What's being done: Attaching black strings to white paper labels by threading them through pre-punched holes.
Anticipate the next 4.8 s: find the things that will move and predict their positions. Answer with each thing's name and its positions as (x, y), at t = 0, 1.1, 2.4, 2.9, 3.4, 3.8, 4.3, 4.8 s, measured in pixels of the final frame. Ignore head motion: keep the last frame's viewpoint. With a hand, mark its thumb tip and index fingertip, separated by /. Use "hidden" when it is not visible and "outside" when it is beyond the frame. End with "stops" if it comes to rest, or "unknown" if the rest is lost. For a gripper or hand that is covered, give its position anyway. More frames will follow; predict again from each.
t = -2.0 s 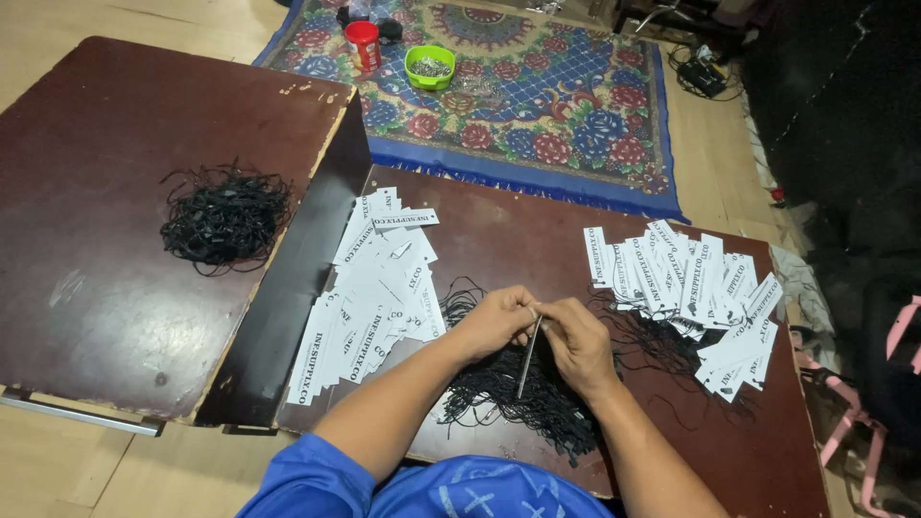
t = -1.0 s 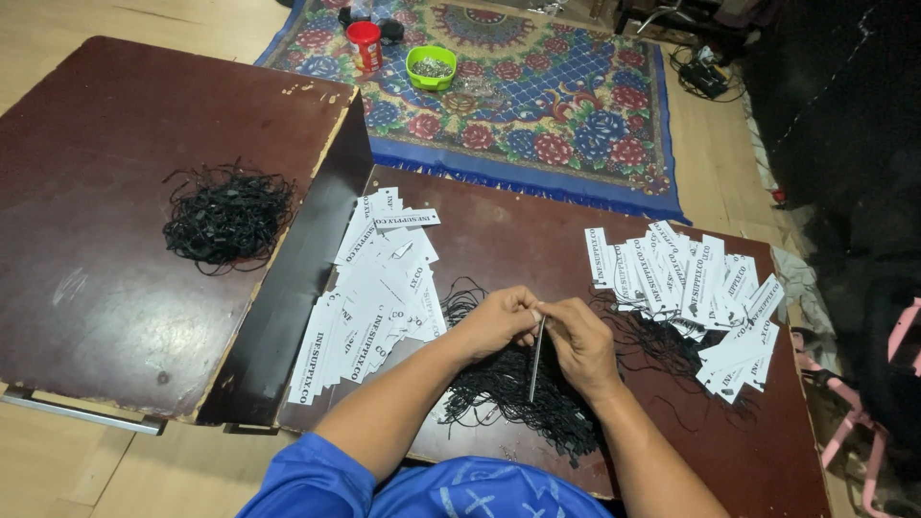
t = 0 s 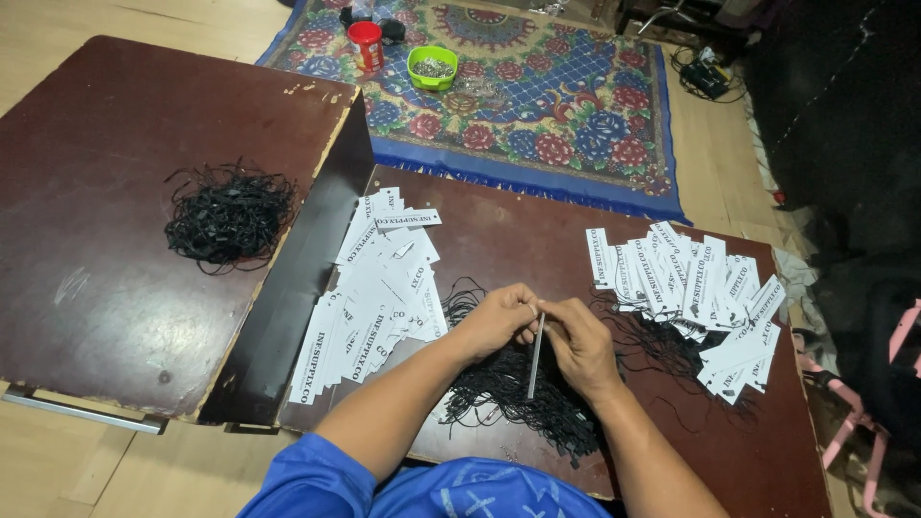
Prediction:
white printed paper label: (535, 357) (534, 348) (559, 276) (560, 274) (560, 273) (553, 275) (573, 268) (630, 256)
thin black string: hidden (536, 303) (545, 307) (546, 304) (536, 300) (548, 319) (544, 307) (562, 303)
left hand: (538, 307)/(540, 311) (524, 291)/(527, 294) (535, 300)/(532, 288) (535, 299)/(529, 307) (517, 282)/(510, 293) (539, 318)/(536, 298) (533, 310)/(527, 309) (532, 311)/(532, 307)
right hand: (546, 322)/(539, 304) (557, 316)/(555, 315) (575, 304)/(574, 303) (575, 304)/(575, 302) (575, 304)/(574, 302) (568, 307)/(569, 303) (567, 306)/(568, 305) (608, 294)/(614, 298)

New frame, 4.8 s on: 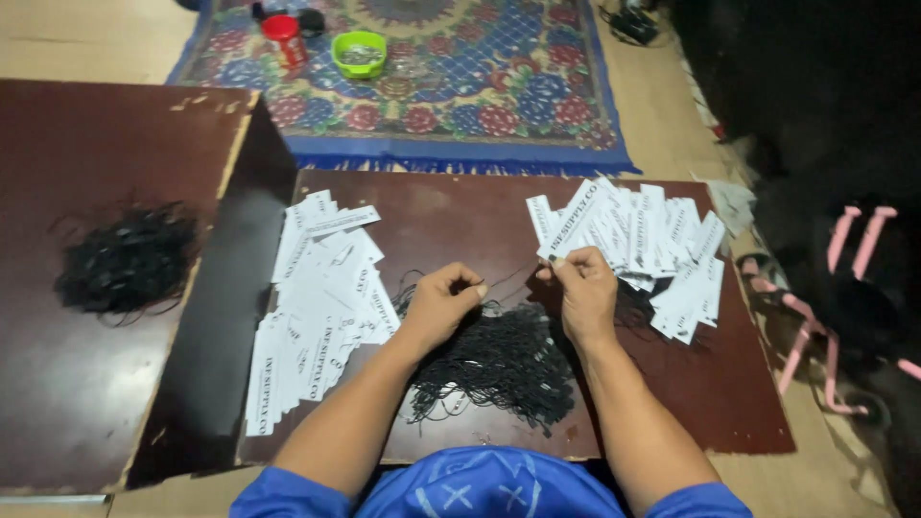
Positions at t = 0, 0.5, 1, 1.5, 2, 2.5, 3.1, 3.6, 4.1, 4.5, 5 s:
white printed paper label: (570, 219) (627, 208) (650, 209) (648, 218) stops
thin black string: (511, 278) (560, 278) (602, 287) hidden hidden hidden hidden hidden hidden hidden hidden
thin black string: hidden hidden hidden hidden hidden (484, 301) (485, 302) (488, 302) (501, 294) (496, 285) (491, 290)
left hand: (482, 291)/(481, 288) (504, 333)/(508, 328) (483, 293)/(490, 286) (439, 261)/(445, 254) (432, 262)/(433, 252) (472, 302)/(469, 293) (471, 303)/(467, 293) (470, 300)/(468, 292) (488, 309)/(490, 300) (461, 286)/(458, 284) (478, 291)/(479, 291)
right hand: (555, 261)/(561, 264) (605, 251)/(609, 251) (658, 247)/(659, 231) (636, 245)/(636, 240) (509, 291)/(506, 288) (491, 306)/(507, 308) (497, 310)/(507, 306) (508, 298)/(517, 297) (516, 285)/(512, 282) (535, 282)/(527, 278) (500, 290)/(500, 300)

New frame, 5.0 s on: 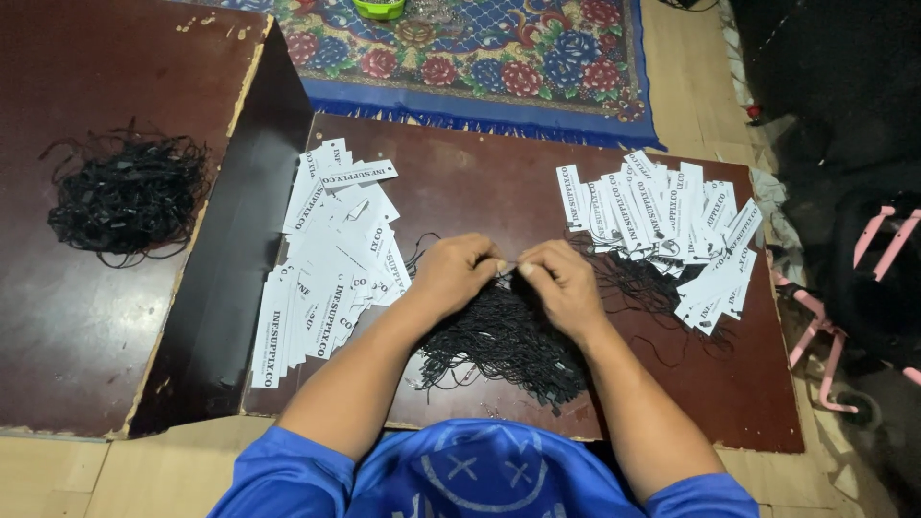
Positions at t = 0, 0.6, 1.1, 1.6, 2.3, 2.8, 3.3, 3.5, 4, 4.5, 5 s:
white printed paper label: (358, 174) (358, 174) (358, 174) (358, 174) (358, 174) (362, 173) (365, 179) (364, 178) (370, 171) (387, 182) (378, 178)
left hand: (499, 263)/(500, 263) (480, 241)/(483, 234) (509, 266)/(519, 255) (509, 272)/(524, 256) (428, 204)/(427, 190) (359, 196)/(340, 174) (356, 202)/(333, 189) (354, 204)/(339, 197) (358, 193)/(355, 202) (386, 203)/(371, 201) (371, 177)/(377, 158)
right hand: (523, 264)/(521, 274) (532, 263)/(533, 273) (511, 282)/(516, 265) (510, 277)/(513, 281) (530, 265)/(527, 267) stops

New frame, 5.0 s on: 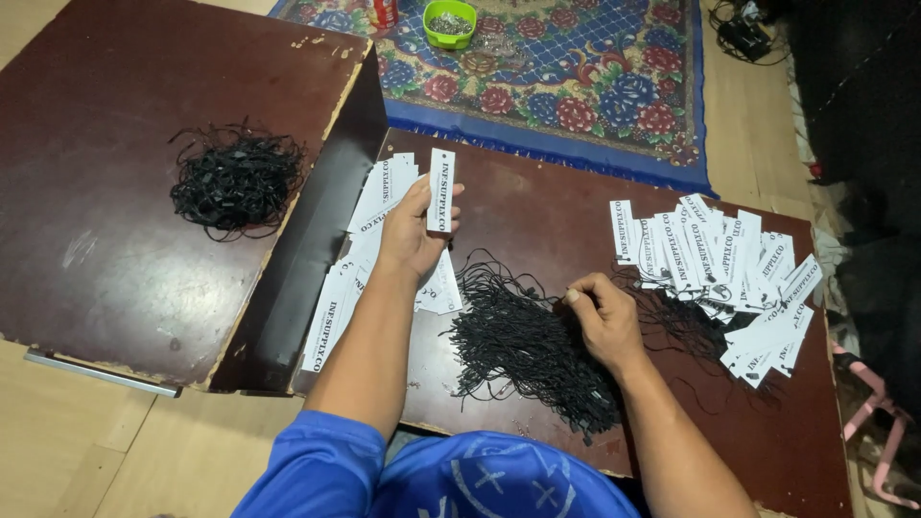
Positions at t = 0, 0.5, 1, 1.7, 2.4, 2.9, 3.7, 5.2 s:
white printed paper label: (440, 191) (462, 194) (545, 263) (547, 308) (545, 325) (541, 328) (540, 328) (553, 292)
thin black string: (564, 296) (564, 298) (580, 282) (576, 287) (565, 292) (564, 297) (559, 288) (542, 277)
left hand: (435, 189)/(442, 173) (450, 203)/(459, 171) (531, 267)/(552, 245) (560, 296)/(573, 276) (560, 288)/(566, 289) (559, 288)/(557, 296) (554, 281)/(553, 293) (545, 263)/(543, 267)
right hand: (572, 291)/(569, 296) (571, 292)/(570, 296) (588, 278)/(587, 282) (580, 284)/(577, 292) (571, 290)/(571, 296) (565, 295)/(567, 300) (561, 300)/(559, 286) (560, 302)/(561, 306)

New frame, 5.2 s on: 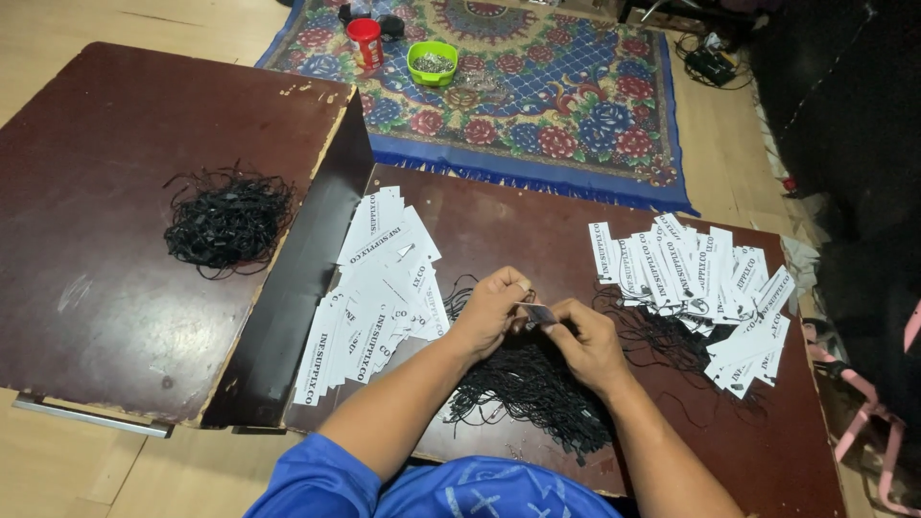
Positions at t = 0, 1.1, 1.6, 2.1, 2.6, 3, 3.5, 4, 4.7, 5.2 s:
white printed paper label: (540, 314) (561, 287) (570, 279) (576, 273) (575, 272) (576, 275) (567, 281) (563, 287) (576, 278) (630, 260)
thin black string: (528, 299) (545, 315) (547, 308) (545, 310) (544, 305) (546, 311) (541, 306) (540, 306) (547, 300) (557, 295)
left hand: (530, 285)/(528, 290) (539, 314)/(535, 311) (541, 302)/(534, 307) (532, 291)/(524, 297) (531, 294)/(526, 299) (532, 305)/(529, 307) (523, 299)/(523, 301) (522, 296)/(522, 299) stops
right hand: (547, 322)/(548, 327) (559, 313)/(558, 314) (566, 309)/(566, 310) (570, 305)/(571, 304) (569, 304)/(570, 304) (570, 305)/(570, 305) (565, 310)/(565, 309) (565, 314)/(566, 316) (575, 305)/(576, 307) (612, 291)/(613, 291)

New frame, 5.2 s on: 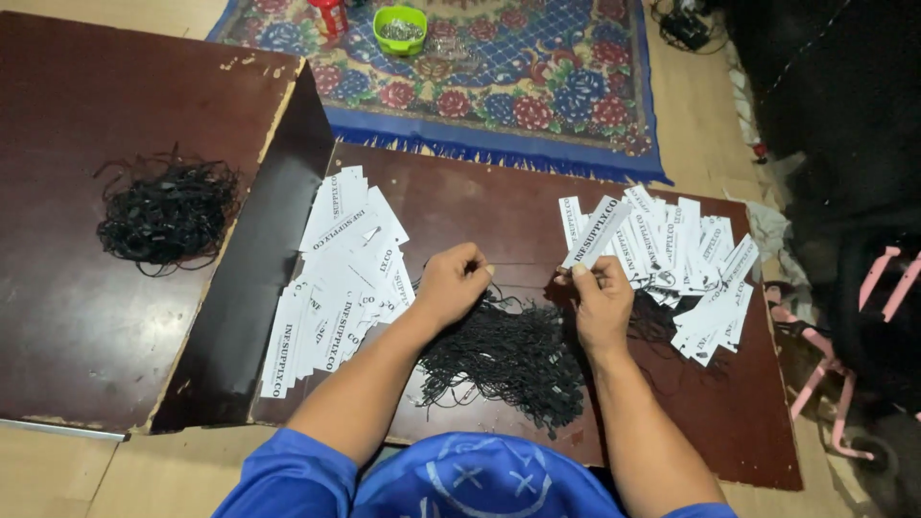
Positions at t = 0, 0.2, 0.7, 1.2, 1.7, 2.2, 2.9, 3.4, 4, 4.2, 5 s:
white printed paper label: (596, 235) (606, 229) (607, 226) (598, 230) (592, 232) (593, 231) (581, 236) (540, 259) (611, 225) (609, 224) (599, 247)
thin black string: (524, 273) (530, 275) (531, 278) (533, 282) (531, 283) (533, 280) (533, 283) (528, 302) (546, 292) (549, 290) hidden
left hand: (490, 270)/(484, 273) (494, 277)/(489, 281) (492, 278)/(487, 279) (488, 279)/(480, 279) (489, 283)/(485, 278) (497, 280)/(483, 283) (506, 282)/(502, 247) (530, 319)/(524, 280) (509, 291)/(505, 293) (497, 277)/(495, 278) (404, 216)/(403, 213)
right hand: (578, 267)/(580, 267) (586, 264)/(589, 265) (594, 262)/(603, 263) (590, 264)/(596, 262) (585, 265)/(589, 265) (587, 265)/(591, 265) (576, 270)/(578, 267) (540, 285)/(546, 285) (608, 261)/(612, 256) (625, 257)/(629, 254) (627, 258)/(628, 251)

